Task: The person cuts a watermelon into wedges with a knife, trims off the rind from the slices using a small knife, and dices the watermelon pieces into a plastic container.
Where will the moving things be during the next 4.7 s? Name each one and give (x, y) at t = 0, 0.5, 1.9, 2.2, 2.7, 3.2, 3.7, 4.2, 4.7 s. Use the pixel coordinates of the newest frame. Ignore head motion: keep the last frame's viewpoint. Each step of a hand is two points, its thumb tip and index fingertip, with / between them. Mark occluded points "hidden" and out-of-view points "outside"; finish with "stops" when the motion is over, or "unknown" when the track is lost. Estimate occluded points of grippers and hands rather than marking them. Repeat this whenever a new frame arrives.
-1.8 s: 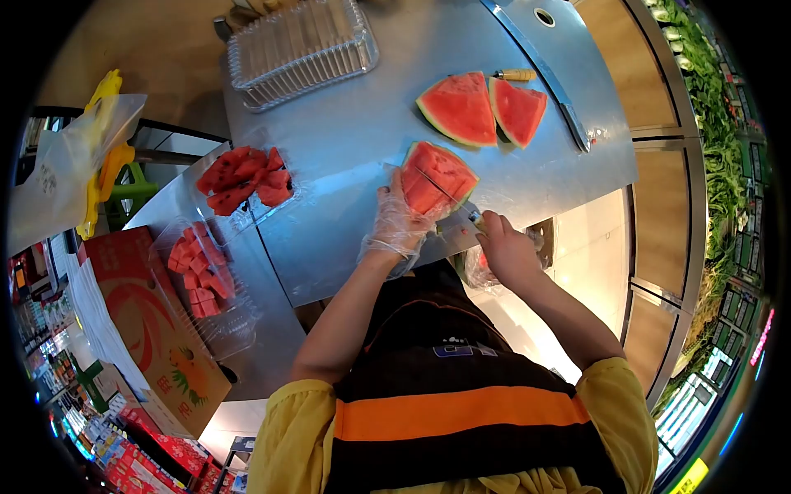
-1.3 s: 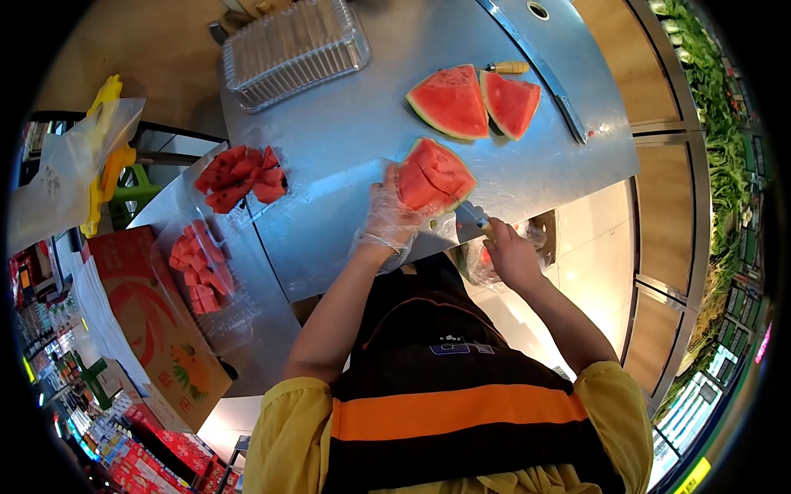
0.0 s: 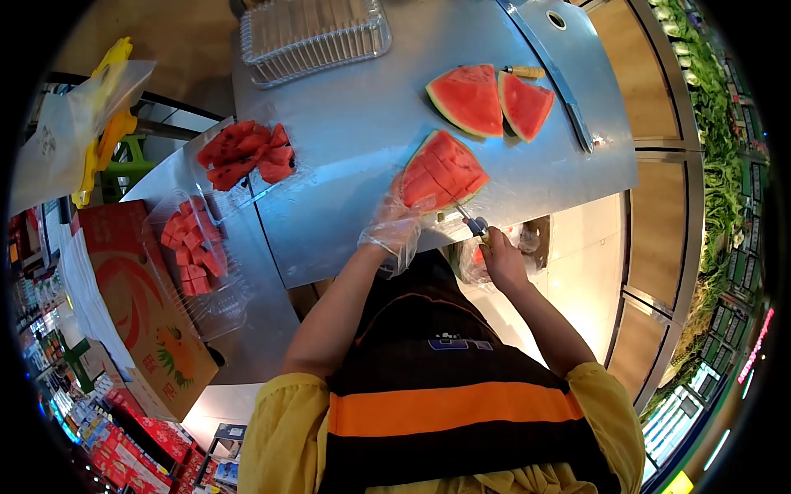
scored watermelon wedge: (442, 173) (443, 172) (437, 168) (446, 162) (429, 168) (424, 171) (428, 182) (252, 276) (232, 281)
small curved knife with wooden handle: (470, 220) (462, 219) (508, 182) (506, 193) (514, 183) (512, 139) (492, 135) (185, 264) (221, 315)
left hand: (433, 203)/(414, 169) (427, 205)/(420, 179) (422, 190)/(416, 169) (431, 185)/(423, 165) (417, 181)/(410, 163) (405, 164)/(411, 148) (392, 200)/(385, 181) (198, 354)/(202, 342) (188, 349)/(189, 350)
right hand: (482, 249)/(491, 230) (471, 244)/(479, 225) (518, 206)/(513, 195) (513, 214)/(509, 200) (525, 214)/(523, 206) (497, 166)/(494, 161) (481, 180)/(476, 169) (205, 293)/(212, 281) (232, 322)/(228, 305)

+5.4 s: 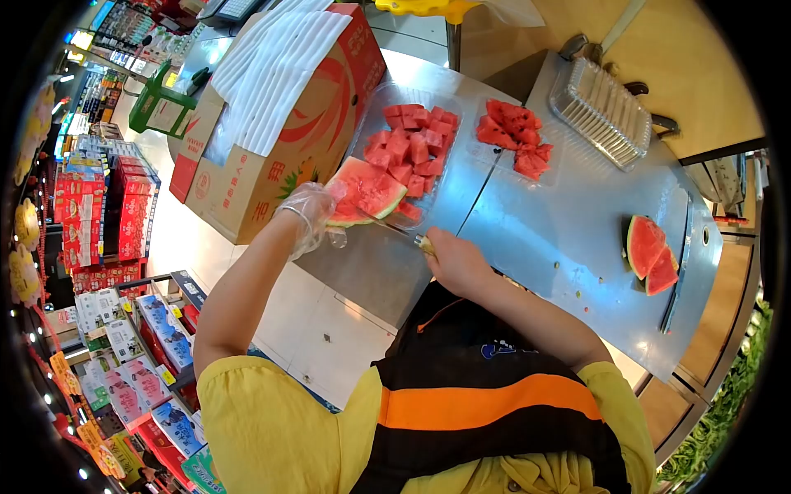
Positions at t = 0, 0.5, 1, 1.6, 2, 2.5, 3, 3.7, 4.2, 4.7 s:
scored watermelon wedge: (363, 193) (363, 193) (353, 205) (469, 248) (529, 361) (549, 356) (549, 356) hidden hidden hidden
small curved knife with wooden handle: (410, 236) (406, 228) (424, 219) (650, 331) (590, 456) (661, 346) (675, 196) (643, 237) (608, 301) (616, 288)
large watermelon wedge: (644, 245) (644, 245) (644, 245) (644, 245) (644, 245) (644, 245) (644, 245) (601, 250) (595, 258) (604, 261)
left hand: (338, 195)/(333, 205) (335, 193)/(338, 190) (328, 197)/(323, 196) (523, 269)/(534, 243) (575, 383)/(578, 373) (622, 266)/(612, 269) (627, 229)/(622, 241) (586, 227)/(585, 231) (594, 246)/(593, 226) (603, 250)/(595, 216)
right hand: (428, 256)/(435, 243) (437, 244)/(437, 237) (438, 252)/(447, 239) (624, 343)/(625, 339) (574, 450)/(575, 450) (643, 361)/(643, 357) (672, 212)/(669, 217) (630, 252)/(623, 256) (598, 322)/(594, 319) (606, 311)/(606, 310)

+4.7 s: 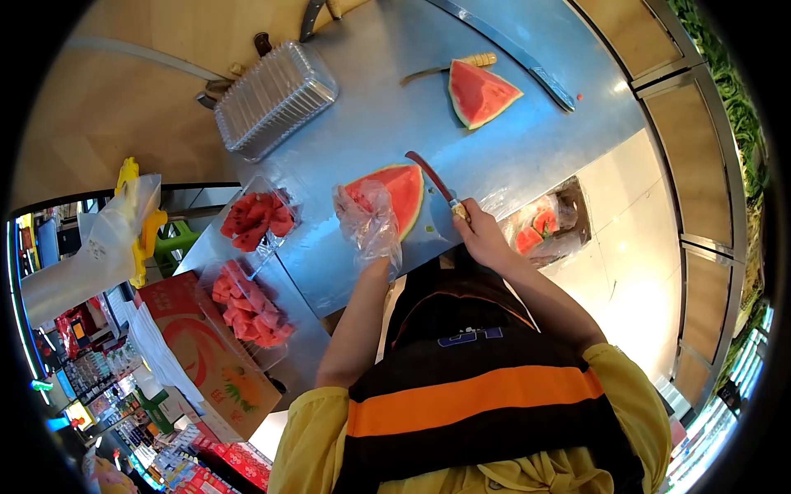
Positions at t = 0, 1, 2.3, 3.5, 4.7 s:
small curved knife with wooden handle: (440, 186) (437, 206) (415, 231) (428, 225) (465, 185)
large watermelon wedge: (389, 198) (388, 194) (387, 195) (396, 190) (406, 187)
left hand: (379, 192)/(339, 185) (386, 196)/(351, 175) (372, 192)/(346, 177) (370, 194)/(341, 180) (392, 189)/(369, 172)
right hand: (455, 216)/(461, 210) (445, 224)/(447, 214) (413, 245)/(417, 253) (430, 237)/(437, 247) (482, 212)/(486, 211)

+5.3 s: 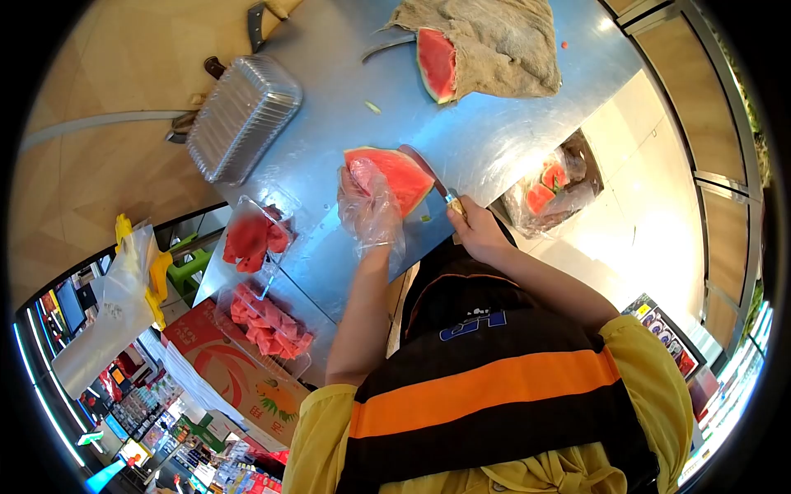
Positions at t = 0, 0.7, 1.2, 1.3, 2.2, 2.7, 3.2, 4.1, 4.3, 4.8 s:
small curved knife with wooden handle: (439, 185) (497, 112) outside outside (454, 166) (434, 177) (443, 194) (433, 214) (434, 206) (447, 197)
beige cloth rag: (492, 44) (492, 44) (486, 9) (517, 8) (540, 51) stops
left hand: (378, 176)/(349, 167) (377, 177)/(362, 167) (368, 181)/(336, 176) (374, 180)/(353, 171) (376, 175)/(342, 170) (373, 179)/(337, 168) (373, 175)/(341, 170) (360, 174)/(318, 157) (392, 198)/(371, 154) (393, 192)/(369, 180)
right hand: (449, 211)/(454, 204) (487, 158)/(503, 148) outside (556, 0)/outside (474, 204)/(476, 193) (449, 208)/(456, 195) (447, 213)/(455, 204) (435, 228)/(441, 220) (441, 223)/(446, 216) (461, 223)/(472, 216)

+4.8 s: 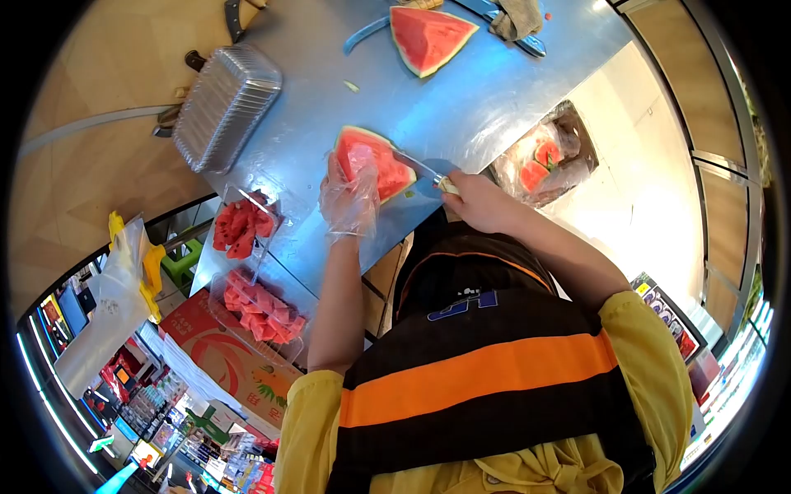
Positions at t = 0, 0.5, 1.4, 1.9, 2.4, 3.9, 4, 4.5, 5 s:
small curved knife with wooden handle: (428, 170) (412, 184) (405, 189) (403, 197) (410, 154) (401, 151) (389, 151) (421, 193) (445, 146)
large watermelon wedge: (373, 164) (368, 166) (365, 166) (362, 170) (364, 165) (354, 165) (359, 164) (359, 165) (372, 163)
left hand: (372, 168)/(349, 158) (351, 157)/(340, 158) (350, 160)/(345, 158) (332, 165)/(339, 158) (341, 175)/(332, 174) (367, 179)/(326, 164) (376, 177)/(322, 166) (372, 169)/(312, 168) (365, 162)/(340, 131)
right hand: (442, 197)/(454, 189) (414, 202)/(425, 194) (412, 209)/(418, 194) (406, 219)/(413, 209) (434, 184)/(442, 173) (429, 183)/(442, 171) (414, 179)/(425, 167) (438, 219)/(441, 191) (473, 177)/(475, 163)

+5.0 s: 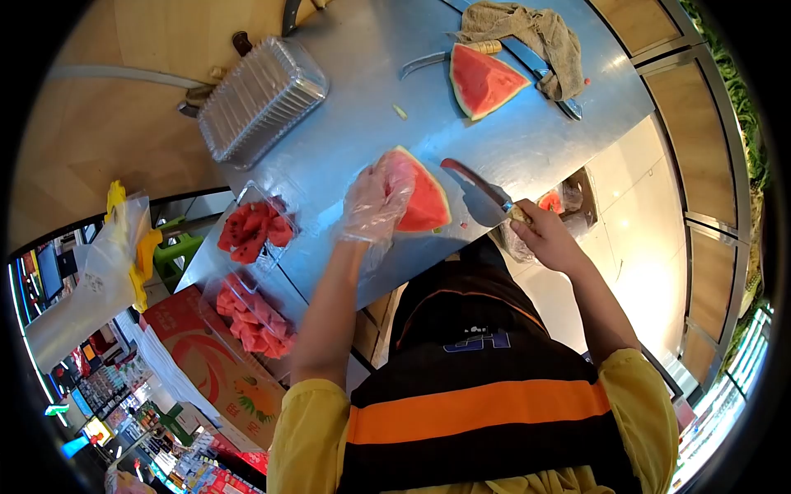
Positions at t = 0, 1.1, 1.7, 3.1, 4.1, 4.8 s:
small curved knife with wooden handle: (489, 191) (429, 234) (472, 204) (458, 185) (419, 237) (447, 200)
large watermelon wedge: (414, 194) (405, 190) (405, 191) (408, 192) (400, 190) (398, 188)
left hand: (409, 192)/(386, 155) (403, 204)/(362, 184) (409, 203)/(360, 177) (400, 198)/(363, 173) (391, 195)/(352, 175) (387, 194)/(362, 168)
right hand: (512, 224)/(512, 211) (430, 255)/(442, 241) (491, 244)/(500, 230) (479, 219)/(486, 210) (426, 258)/(436, 244) (472, 239)/(477, 226)

